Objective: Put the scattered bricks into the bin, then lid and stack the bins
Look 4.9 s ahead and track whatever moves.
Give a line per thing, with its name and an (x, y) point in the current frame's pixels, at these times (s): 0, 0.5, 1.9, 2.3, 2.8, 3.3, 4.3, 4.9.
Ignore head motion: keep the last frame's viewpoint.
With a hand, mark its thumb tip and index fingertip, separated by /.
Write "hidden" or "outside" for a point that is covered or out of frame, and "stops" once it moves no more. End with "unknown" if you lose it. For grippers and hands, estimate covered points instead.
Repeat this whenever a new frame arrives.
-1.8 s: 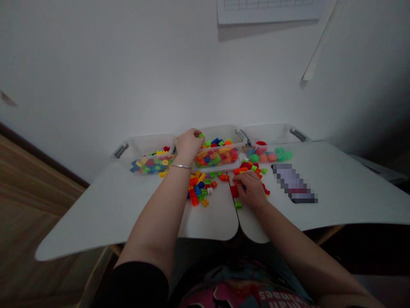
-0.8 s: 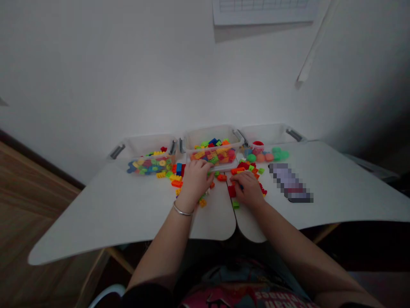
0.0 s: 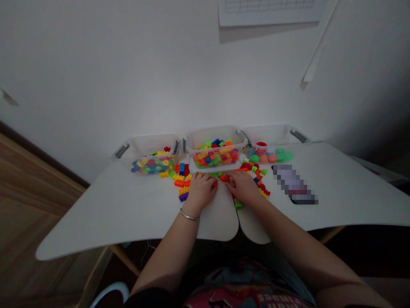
small orange brick: (224, 178) (222, 179) (235, 137) hidden hidden hidden hidden hidden
red-orange brick: hidden hidden (217, 182) (216, 180) (215, 180) (225, 172) hidden hidden
left hand: (217, 185)/(218, 182) (216, 185)/(218, 181) (218, 185)/(216, 180) (217, 184)/(215, 178) (213, 184)/(216, 177) (213, 183)/(214, 176) (213, 183)/(213, 171) (212, 184)/(216, 174)
right hand: (227, 182)/(225, 175) (222, 182)/(223, 179) (231, 137)/(233, 134) (233, 139)/(232, 134) (217, 183)/(215, 176) (222, 174)/(221, 167) (208, 136)/(205, 125) (215, 185)/(215, 175)

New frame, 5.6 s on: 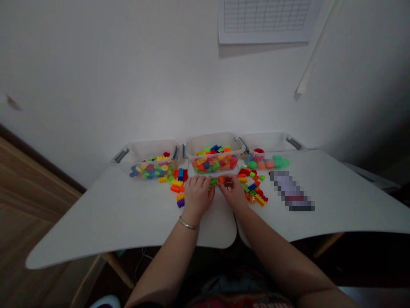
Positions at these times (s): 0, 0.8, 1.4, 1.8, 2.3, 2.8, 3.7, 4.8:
small orange brick: (222, 180) (213, 140) hidden hidden hidden hidden hidden hidden
long orange brick: hidden hidden hidden (237, 178) (237, 178) (237, 178) (229, 184) (226, 179)
right hand: (218, 183)/(221, 178) (210, 143)/(213, 139) (207, 142)/(207, 139) (246, 163)/(244, 161) (246, 175)/(244, 171) (237, 181)/(239, 175) (231, 184)/(230, 181) (232, 181)/(227, 176)

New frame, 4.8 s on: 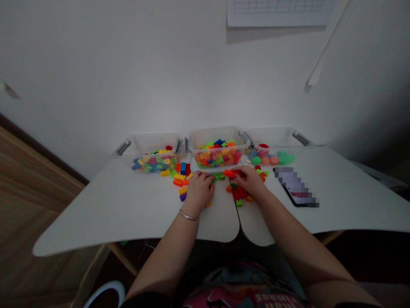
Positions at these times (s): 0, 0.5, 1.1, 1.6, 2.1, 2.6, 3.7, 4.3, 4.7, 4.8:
long orange brick: (230, 174) (245, 127) (224, 144) (224, 144) (224, 144) (224, 144) hidden hidden hidden hidden
right hand: (236, 175)/(231, 171) (244, 133)/(247, 127) (225, 137)/(227, 135) (240, 164)/(239, 163) (236, 176)/(237, 175) (235, 174)/(234, 170) (239, 139)/(236, 136) (229, 188)/(225, 183) (228, 185)/(225, 183) (227, 183)/(225, 181)

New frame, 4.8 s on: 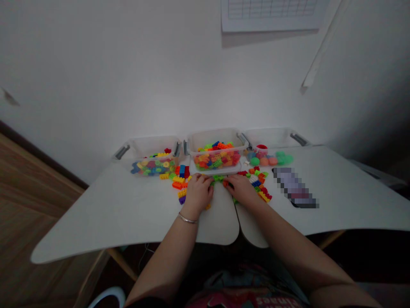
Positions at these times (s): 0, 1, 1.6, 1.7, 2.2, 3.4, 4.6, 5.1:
small orange brick: (225, 184) (235, 129) hidden hidden hidden hidden hidden hidden
dark green brick: (232, 186) (232, 186) (232, 186) (232, 186) hidden (239, 143) hidden hidden
right hand: (226, 184)/(223, 183) (233, 134)/(234, 126) (216, 145)/(218, 142) (218, 144)/(218, 139) (230, 183)/(229, 177) (238, 148)/(239, 141) (225, 169)/(222, 166) (222, 181)/(223, 176)

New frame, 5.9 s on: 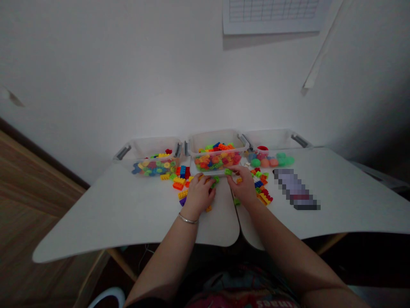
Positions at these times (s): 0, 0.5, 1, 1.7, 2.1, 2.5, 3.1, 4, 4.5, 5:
small lime green brick: (228, 172) (227, 130) hidden hidden hidden hidden hidden hidden hidden hidden
bunch of multicolored bricks: (241, 189) (241, 189) (241, 189) (246, 187) (243, 187) (239, 187) (235, 184) (232, 183) (227, 183) (227, 183)
left hand: (213, 189)/(216, 182) (213, 189)/(216, 181) (213, 189)/(215, 181) (217, 187)/(218, 180) (238, 211)/(242, 197) (231, 199)/(234, 195) (237, 209)/(244, 205) (227, 193)/(229, 191) (244, 221)/(243, 214) (228, 196)/(229, 191)
right hand: (229, 175)/(228, 169) (226, 132)/(227, 128) (218, 147)/(218, 144) (250, 183)/(257, 173) (244, 183)/(249, 172) (243, 184)/(244, 175) (241, 184)/(239, 177) (239, 187)/(235, 180) stops

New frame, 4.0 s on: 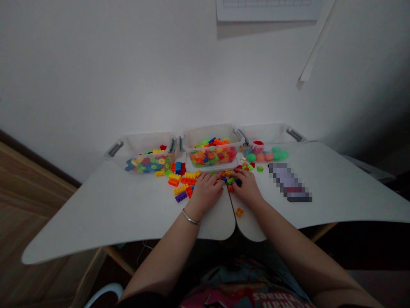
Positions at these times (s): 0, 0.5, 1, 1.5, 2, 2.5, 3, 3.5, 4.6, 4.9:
lime green brick: hidden hidden hidden (229, 181) (229, 181) (229, 181) (229, 181) (218, 171) hidden hidden
left hand: (222, 188)/(224, 186) (239, 215)/(238, 208) (224, 191)/(225, 186) (224, 189)/(226, 181) (224, 187)/(226, 180) (226, 189)/(228, 179) (227, 187)/(229, 180) (218, 174)/(218, 169) (195, 140)/(194, 131) (218, 183)/(220, 171)

